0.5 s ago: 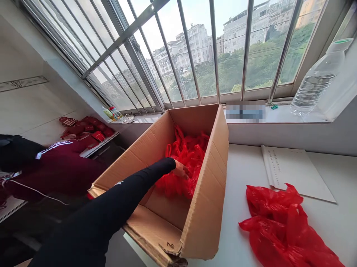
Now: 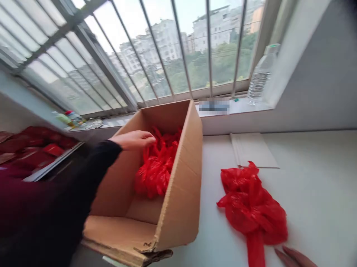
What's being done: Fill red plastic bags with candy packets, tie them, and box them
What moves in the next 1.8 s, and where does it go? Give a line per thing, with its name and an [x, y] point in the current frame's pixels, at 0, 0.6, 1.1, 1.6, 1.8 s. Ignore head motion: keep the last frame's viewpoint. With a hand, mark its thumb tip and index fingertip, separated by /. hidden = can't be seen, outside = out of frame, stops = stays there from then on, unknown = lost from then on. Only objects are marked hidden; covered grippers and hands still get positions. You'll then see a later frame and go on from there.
red plastic bag of candy: [259, 217] [255, 218] outside outside outside

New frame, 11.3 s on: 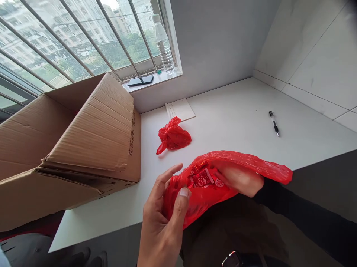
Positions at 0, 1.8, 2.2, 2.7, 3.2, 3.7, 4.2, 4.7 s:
red plastic bag of candy: [204, 185] [218, 186] [215, 200] [210, 198] [211, 186] [208, 190] [207, 186] [202, 183]
left hand: [188, 185]/[179, 167] [182, 196]/[168, 166] [207, 203]/[187, 158] [169, 161]/[184, 175] [203, 151]/[201, 173] [205, 165]/[205, 172] [182, 167]/[192, 159] [178, 184]/[178, 164]

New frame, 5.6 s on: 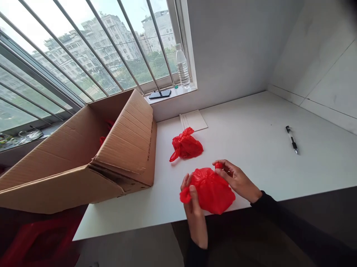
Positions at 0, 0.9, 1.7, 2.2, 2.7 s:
red plastic bag of candy: [212, 191] [206, 177] [202, 178] [204, 183] [211, 181]
left hand: [189, 186]/[189, 176] [190, 171]/[191, 162] [186, 171]/[190, 183] [180, 170]/[186, 176] [201, 176]/[195, 167]
right hand: [216, 170]/[213, 168] [214, 171]/[207, 162] [217, 165]/[212, 166] [219, 175]/[215, 182] [217, 182]/[209, 175]

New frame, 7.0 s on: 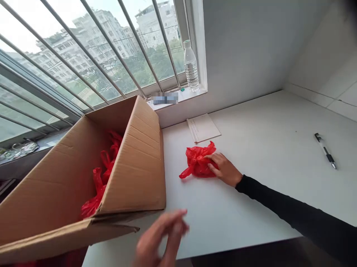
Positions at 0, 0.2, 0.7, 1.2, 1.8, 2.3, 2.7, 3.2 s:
red plastic bag of candy: [201, 162] [223, 179] [242, 198] [242, 201] [245, 207] [247, 209] [250, 218] [236, 214]
right hand: [209, 164]/[204, 159] [231, 184]/[224, 179] [249, 174]/[242, 175] [252, 171]/[247, 168] [254, 170]/[254, 173] [255, 173]/[255, 177] [255, 175]/[255, 183] [240, 210]/[237, 203]

